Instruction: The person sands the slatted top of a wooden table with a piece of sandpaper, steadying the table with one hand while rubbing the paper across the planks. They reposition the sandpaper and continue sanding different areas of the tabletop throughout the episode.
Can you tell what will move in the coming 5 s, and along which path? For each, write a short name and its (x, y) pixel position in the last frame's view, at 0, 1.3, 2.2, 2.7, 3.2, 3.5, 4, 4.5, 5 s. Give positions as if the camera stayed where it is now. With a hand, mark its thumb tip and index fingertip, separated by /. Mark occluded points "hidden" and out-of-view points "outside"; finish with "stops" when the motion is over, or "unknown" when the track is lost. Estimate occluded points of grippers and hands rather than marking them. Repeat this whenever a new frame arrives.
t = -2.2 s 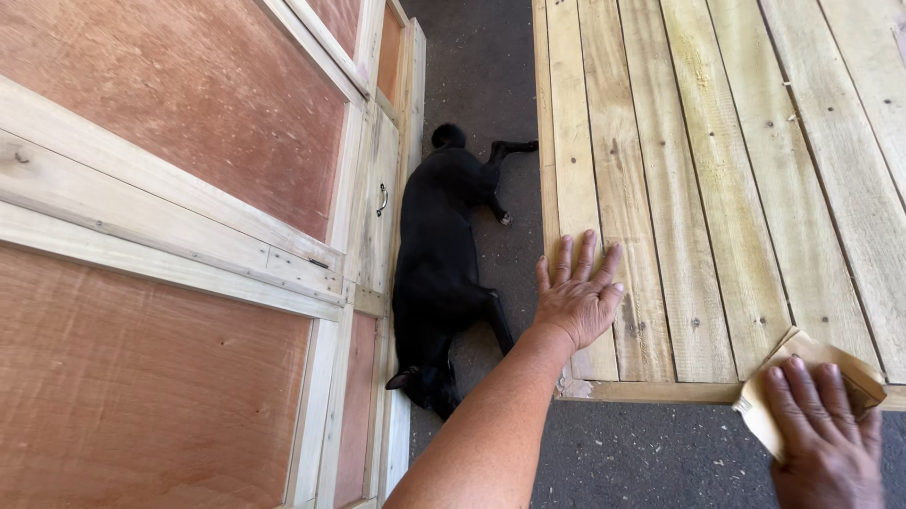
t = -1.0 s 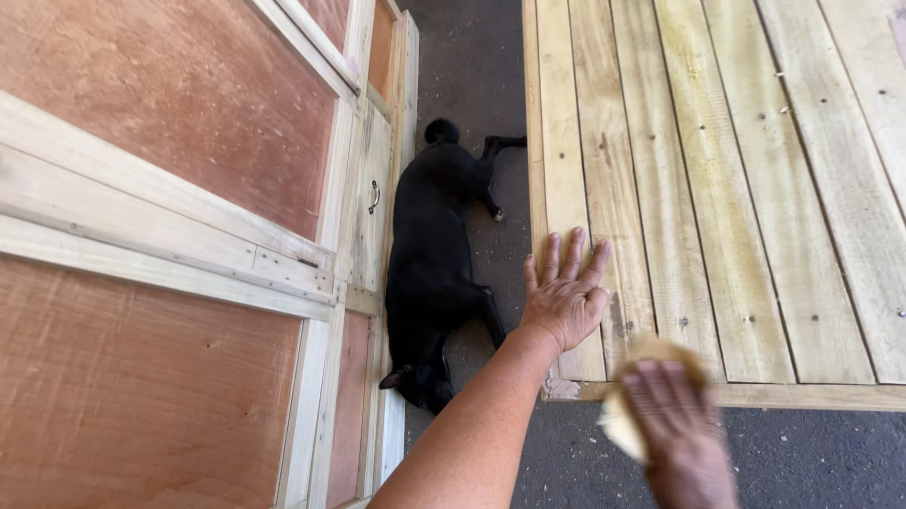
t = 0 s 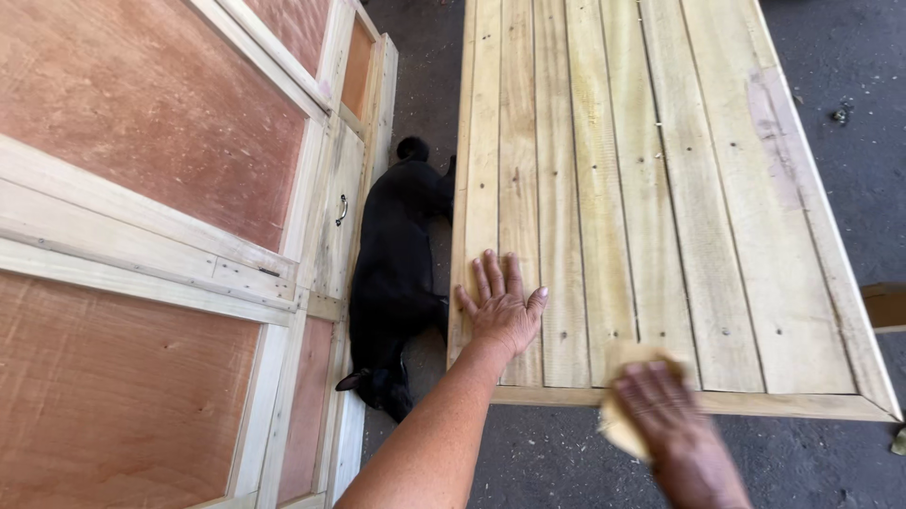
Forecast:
folded tan and black sandpaper: (644, 399) (849, 368) (809, 258) (843, 276) (845, 269) (820, 214) (780, 236) (765, 253) (806, 283)
left hand: (545, 287)/(511, 251) (731, 245)/(703, 197) (710, 244)/(696, 205) (711, 244)/(699, 198) (712, 245)/(700, 196) (707, 248)/(692, 203) (707, 245)/(691, 200) (701, 258)/(688, 206) (701, 250)/(690, 203)
right hand: (678, 412)/(649, 365) (793, 371)/(803, 315) (795, 302)/(774, 253) (833, 315)/(812, 256) (815, 309)/(813, 247) (806, 254)/(787, 208) (757, 267)/(743, 218) (755, 271)/(726, 235) (761, 294)/(755, 247)

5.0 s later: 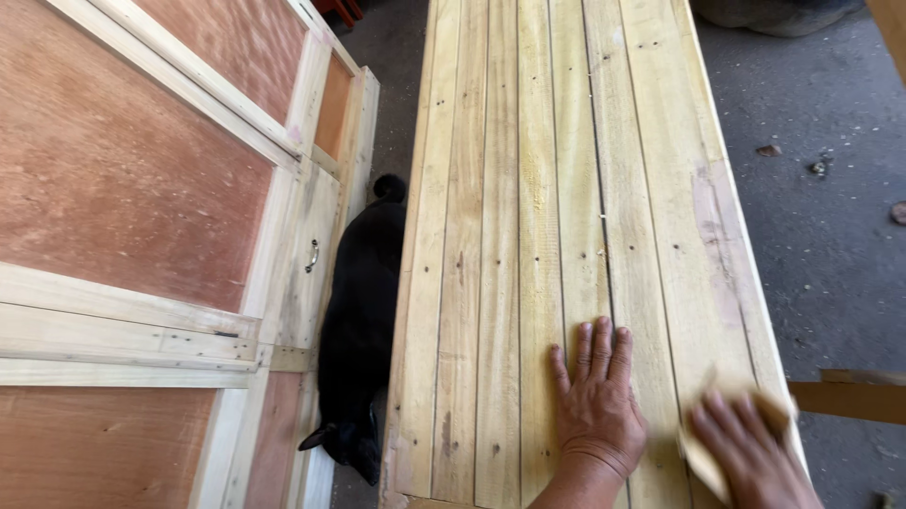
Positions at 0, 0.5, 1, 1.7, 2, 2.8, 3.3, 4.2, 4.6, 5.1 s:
folded tan and black sandpaper: (733, 431) (785, 432) (817, 421) (813, 390) (857, 425) outside outside (809, 386) (813, 426) (817, 475)
left hand: (627, 381)/(619, 326) (628, 380)/(619, 326) (634, 382)/(621, 323) (632, 375)/(622, 320) (799, 374)/(784, 333) (857, 364)/(875, 390) (797, 336)/(777, 298) (758, 343)/(725, 290) stops
right hand: (689, 435)/(685, 380) (744, 413)/(740, 369) (791, 386)/(777, 393) (809, 380)/(791, 389) (891, 415)/(873, 413) outside outside (791, 378)/(755, 367) (782, 400)/(762, 384) (803, 475)/(769, 453)

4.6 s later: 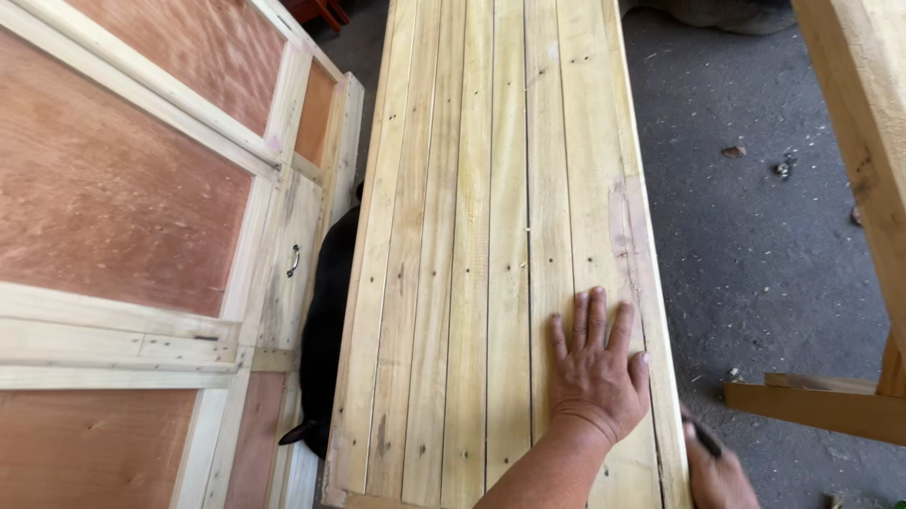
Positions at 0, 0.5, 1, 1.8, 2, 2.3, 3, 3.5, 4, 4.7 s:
folded tan and black sandpaper: (702, 433) (703, 479) outside (712, 501) outside outside (671, 431) (660, 393) (647, 366) (627, 474)
left hand: (641, 350)/(620, 298) (643, 356)/(623, 304) (645, 357)/(626, 306) (642, 362)/(624, 311) (644, 360)/(625, 308) (641, 363)/(624, 310) (636, 357)/(620, 306) (604, 356)/(615, 328) (590, 356)/(611, 329) (529, 349)/(525, 305)
right hand: (673, 408)/(665, 392) (687, 479)/(668, 457) (695, 502)/(682, 468) outside/(691, 485) outside/(693, 499) (686, 494)/(694, 453) (681, 486)/(669, 423) (667, 476)/(644, 411) (648, 437)/(625, 372) (593, 489)/(582, 436)

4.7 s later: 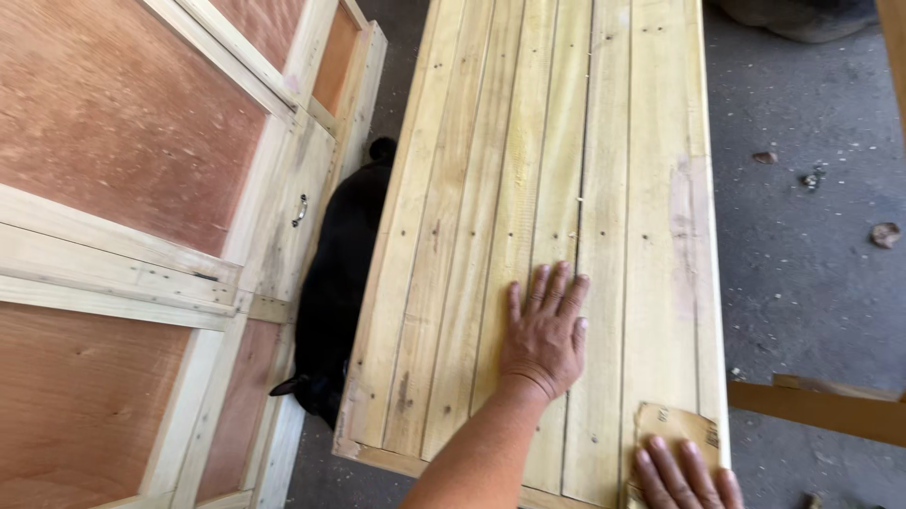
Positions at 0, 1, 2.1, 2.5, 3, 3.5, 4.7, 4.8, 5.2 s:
folded tan and black sandpaper: (675, 450) (642, 425) (720, 471) (745, 467) hidden hidden outside outside outside
left hand: (582, 317)/(581, 272) (557, 316)/(575, 272) (569, 311)/(581, 273) (569, 313)/(583, 272) (569, 312)/(582, 270) (569, 312)/(581, 270) (576, 317)/(592, 274) (576, 317)/(593, 275) (598, 316)/(593, 270)
right hand: (633, 462)/(632, 409) (603, 432)/(595, 389) (714, 404)/(724, 361) (740, 387)/(738, 350) (732, 369)/(726, 343) (726, 377)/(717, 360) (740, 505)/(711, 492) outside/(717, 496) outside/(717, 499)

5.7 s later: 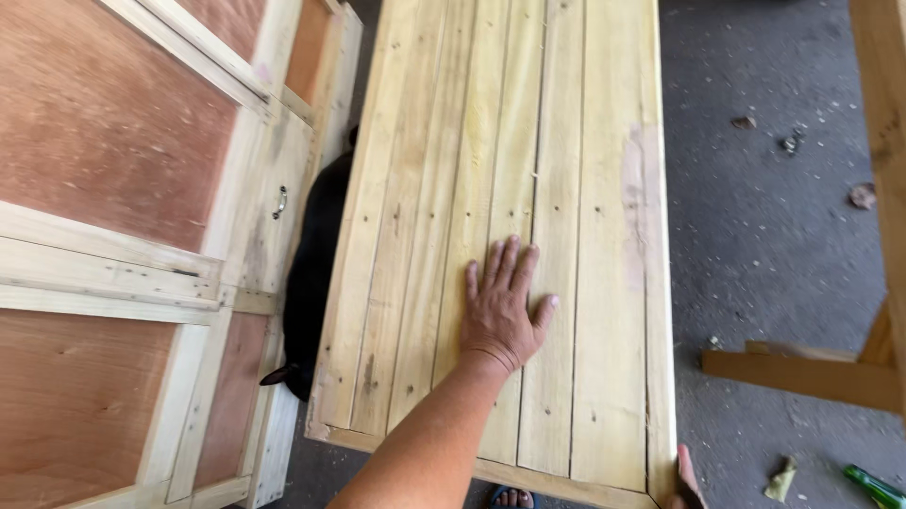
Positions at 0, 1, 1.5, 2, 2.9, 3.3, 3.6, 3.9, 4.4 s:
folded tan and black sandpaper: (688, 493) (651, 359) (622, 326) (594, 280) (610, 258) (620, 161) (604, 216) (552, 309) (508, 317)
left hand: (555, 291)/(531, 240) (548, 284)/(524, 234) (540, 286)/(522, 237) (529, 282)/(518, 233) (528, 277)/(513, 226) (528, 282)/(516, 235) (525, 282)/(512, 234) (501, 272)/(469, 230) (451, 258)/(444, 221)
right hand: (662, 418)/(667, 371) (615, 370)/(609, 325) (598, 350)/(581, 303) (579, 315)/(566, 269) (584, 292)/(585, 235) (610, 203)/(595, 163) (602, 240)/(576, 206) (563, 309)/(524, 282) (524, 342)/(491, 304)

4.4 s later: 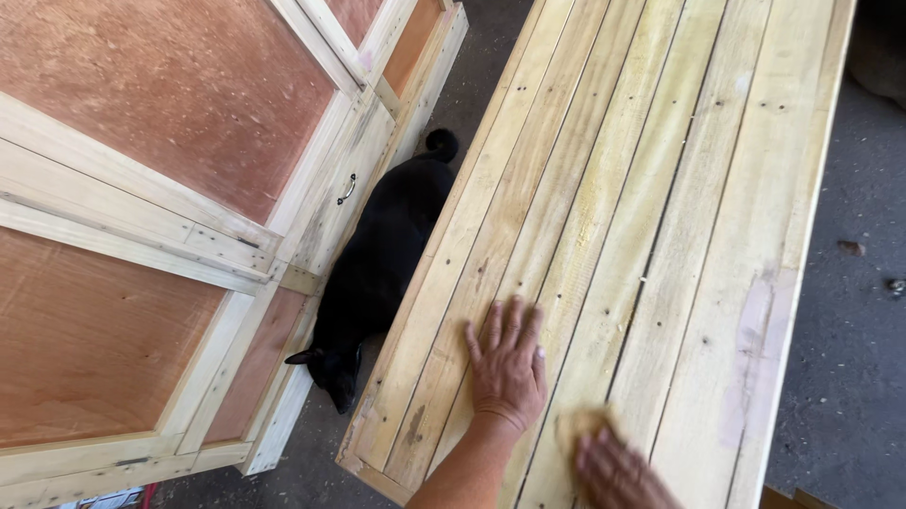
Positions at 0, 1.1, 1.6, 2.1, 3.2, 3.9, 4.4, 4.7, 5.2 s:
folded tan and black sandpaper: (592, 441) (582, 390) (599, 346) (607, 345) (654, 255) (608, 327) (582, 341) (575, 441) (578, 327)
left hand: (539, 348)/(541, 307) (529, 345)/(526, 302) (529, 342)/(526, 301) (529, 343)/(525, 299) (529, 342)/(525, 299) (528, 345)/(524, 301) (522, 350)/(522, 305) (516, 350)/(517, 306) (523, 292)/(530, 267)
right hand: (601, 471)/(579, 425) (594, 429)/(571, 379) (611, 363)/(581, 320) (608, 366)/(577, 327) (644, 285)/(620, 250) (616, 379)/(588, 327) (581, 382)/(561, 332) (550, 469)/(545, 415) (590, 313)/(579, 314)

